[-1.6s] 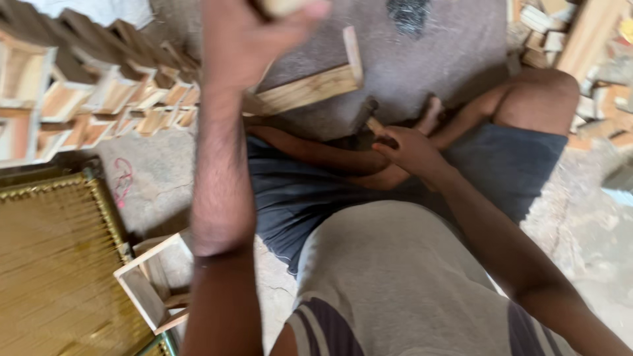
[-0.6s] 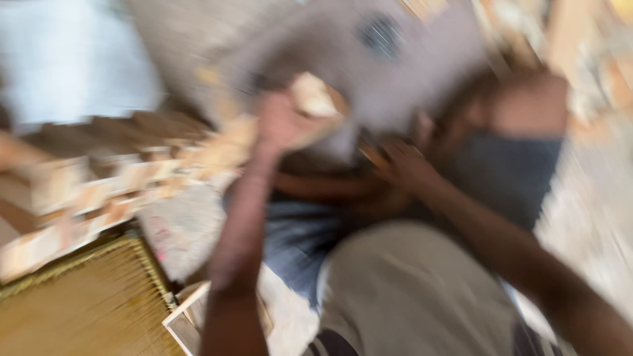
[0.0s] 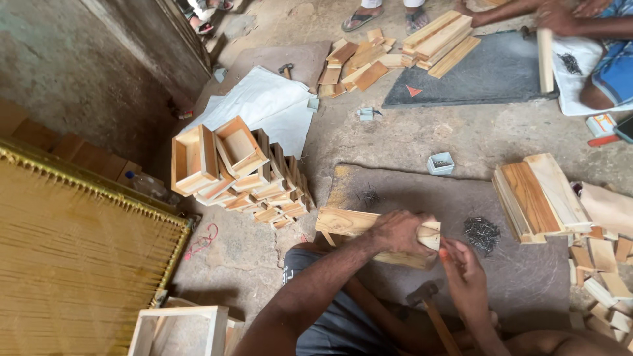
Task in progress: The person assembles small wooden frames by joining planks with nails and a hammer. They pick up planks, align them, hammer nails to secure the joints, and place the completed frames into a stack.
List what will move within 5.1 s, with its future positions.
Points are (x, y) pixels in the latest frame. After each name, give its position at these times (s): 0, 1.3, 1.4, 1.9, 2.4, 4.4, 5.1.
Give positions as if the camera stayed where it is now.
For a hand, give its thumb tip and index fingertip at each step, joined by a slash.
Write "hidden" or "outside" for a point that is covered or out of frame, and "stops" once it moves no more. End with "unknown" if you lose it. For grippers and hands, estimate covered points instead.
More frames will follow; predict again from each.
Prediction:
wooden-handled hammer: (438, 321) (438, 321) (438, 321) (474, 310) (526, 295) (497, 319) (488, 319)
rectangular wooden frame: (376, 235) (378, 227) (378, 233) (382, 221) (387, 230) (376, 223) (386, 222)
left hand: (431, 258)/(432, 223) (436, 255)/(433, 220) (436, 254)/(432, 221) (435, 255)/(434, 219) (439, 254)/(441, 221) (435, 218)/(436, 202) (389, 231)/(387, 205)
right hand: (443, 254)/(447, 242) (448, 263)/(449, 253) (447, 262)/(451, 253) (444, 308)/(457, 299) (511, 333)/(530, 310) (488, 346)/(494, 330) (476, 343)/(481, 349)

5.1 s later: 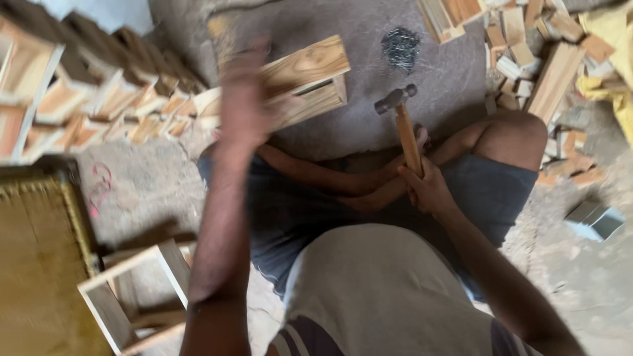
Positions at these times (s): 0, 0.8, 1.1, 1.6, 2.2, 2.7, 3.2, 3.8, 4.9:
wooden-handled hammer: (407, 136) (385, 92) (392, 89) (365, 60) (481, 56) (388, 89) (373, 63) (406, 56) (460, 61)
rectangular wooden frame: (275, 84) (295, 76) (301, 75) (284, 79) (268, 94) (285, 85) (268, 86) (270, 81) (259, 88)
left hand: (284, 94)/(267, 60) (324, 84)/(312, 38) (325, 81)/(315, 40) (324, 81)/(312, 41) (325, 90)/(299, 8) (329, 82)/(315, 42) (329, 79)/(314, 42) (329, 82)/(320, 10) (300, 80)/(287, 47)
right hand: (400, 164)/(405, 165) (384, 124)/(381, 126) (394, 127)/(397, 128) (404, 100)/(412, 83) (454, 94)/(460, 79) (396, 136)/(393, 134) (404, 105)/(413, 91) (421, 101)/(414, 93) (436, 113)/(440, 96)

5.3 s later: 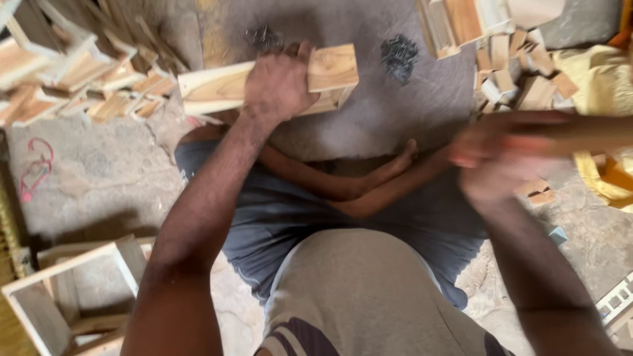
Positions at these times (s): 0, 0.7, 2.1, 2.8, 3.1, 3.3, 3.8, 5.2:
wooden-handled hammer: (584, 133) (433, 93) (372, 145) stops
rectangular wooden frame: (269, 84) (266, 80) outside (21, 312) outside hidden hidden hidden
long pale wooden plank: (534, 97) (534, 97) (534, 97) (534, 97) (534, 97) (534, 97) (534, 97) (233, 139)
left hand: (307, 92)/(293, 53) (307, 91)/(299, 52) outside (58, 320)/(63, 332) (195, 169)/(135, 156) (213, 143)/(157, 128) (187, 144)/(165, 124) (210, 126)/(249, 100)
right hand: (449, 131)/(451, 107) (424, 151)/(430, 138) (302, 212)/(290, 205) (329, 171)/(327, 161) (307, 184)/(314, 178) (305, 172)/(312, 169) (356, 133)/(349, 139) outside

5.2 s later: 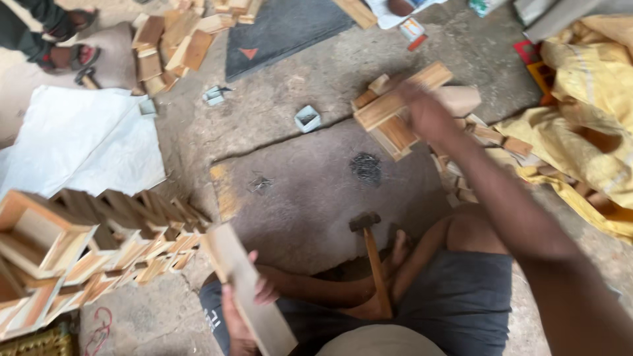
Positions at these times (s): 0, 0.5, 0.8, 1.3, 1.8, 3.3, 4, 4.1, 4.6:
long pale wooden plank: (249, 292) (245, 294) (246, 290) (242, 290) (249, 284) (241, 281) (256, 230) (263, 226) (263, 232)
bundle of long wooden planks: (404, 96) (407, 93) (517, 168) (515, 196) (513, 228) stops
short brown wooden plank: (396, 132) (396, 132) (396, 132) (396, 132) (379, 121) (326, 224) (321, 215) (325, 213) (328, 214)
left hand: (230, 287)/(259, 255) (217, 283)/(250, 257) (216, 279)/(251, 254) (213, 282)/(247, 256) (220, 278)/(254, 252) (171, 267)/(200, 232) (321, 234)/(304, 197) (321, 232)/(305, 197) (320, 226)/(307, 196)
right hand: (411, 116)/(393, 84) (426, 94)/(416, 83) (502, 183)/(540, 172) (462, 158)/(470, 147) (389, 150)/(408, 129) (317, 239)/(322, 205) (312, 231)/(319, 194) stops

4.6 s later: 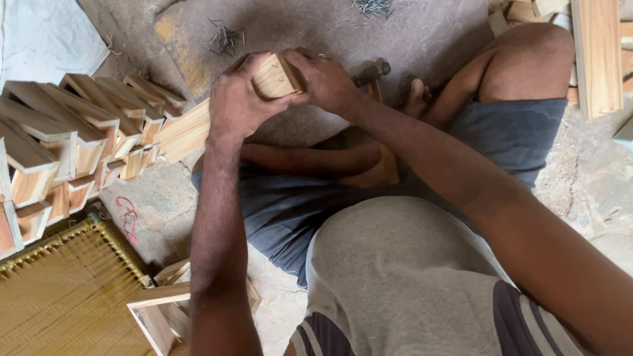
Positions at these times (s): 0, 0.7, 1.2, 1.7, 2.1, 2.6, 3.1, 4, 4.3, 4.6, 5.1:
wooden-handled hammer: (382, 124) (382, 128) (444, 82) (513, 139) (464, 40) (521, 71) (343, 46) (388, 132) (382, 144) stops
long pale wooden plank: (228, 109) (224, 111) (227, 104) (225, 104) (226, 101) (229, 108) (214, 98) (294, 93) (278, 101) (266, 108) (275, 111)
short brown wooden plank: (295, 75) (298, 80) (303, 90) hidden hidden hidden hidden (215, 66) (197, 63) (200, 85) (203, 88)
left hand: (292, 94)/(269, 52) (294, 96)/(271, 55) (300, 92)/(276, 52) (301, 94)/(274, 51) (304, 93)/(277, 51) (302, 100)/(275, 55) (292, 95)/(267, 49) (234, 100)/(230, 111) (218, 103)/(205, 102) (197, 109)/(180, 109) (214, 110)/(204, 103)
right hand: (291, 105)/(284, 51) (359, 112)/(378, 66) (404, 131)/(413, 91) (403, 148)/(395, 117) (407, 104)/(416, 64) (376, 103)/(376, 81) (377, 102)/(381, 85) (388, 140)/(394, 137) (508, 81)/(511, 77) (626, 22)/(631, 22) outside

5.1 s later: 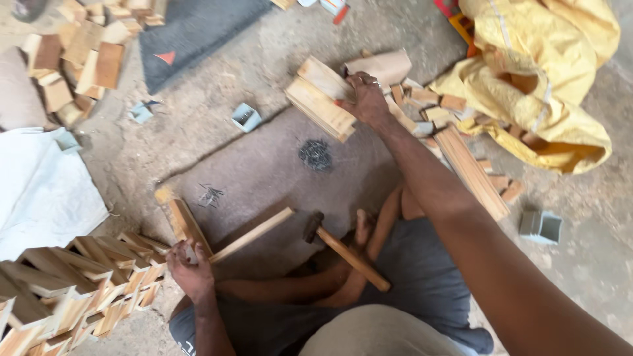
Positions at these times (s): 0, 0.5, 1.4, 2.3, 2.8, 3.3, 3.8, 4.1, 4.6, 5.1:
wooden-handled hammer: (346, 253) (346, 253) (346, 253) (346, 253) (346, 253) (346, 253) (346, 253) (346, 253) (406, 215) (409, 190)
long pale wooden plank: (251, 235) (255, 229) (226, 210) (221, 234) (224, 236) (226, 236) (224, 238) (224, 237) (222, 236) (223, 229)
short brown wooden plank: (188, 225) (179, 214) (159, 214) (189, 242) hidden hidden hidden hidden hidden hidden
short pale wooden plank: (329, 82) (361, 162) (353, 171) (306, 198) (290, 209) (293, 210) (294, 209) (299, 210) (290, 211) hidden
left hand: (197, 244)/(188, 239) (206, 229)/(196, 224) (239, 206)/(228, 195) (212, 192)/(191, 186) (290, 229)/(270, 192) (287, 227)/(271, 195) (287, 225)/(272, 197) (288, 225)/(273, 198) (287, 225)/(268, 199) (290, 224)/(266, 186)
right hand: (339, 105)/(352, 80) (374, 163)/(359, 162) (365, 167)/(350, 174) (311, 215)/(308, 196) (291, 229)/(281, 193) (290, 230)/(280, 194) (286, 238)/(285, 198) (325, 249)/(328, 220) (386, 246)/(383, 235) (361, 227)/(361, 214)

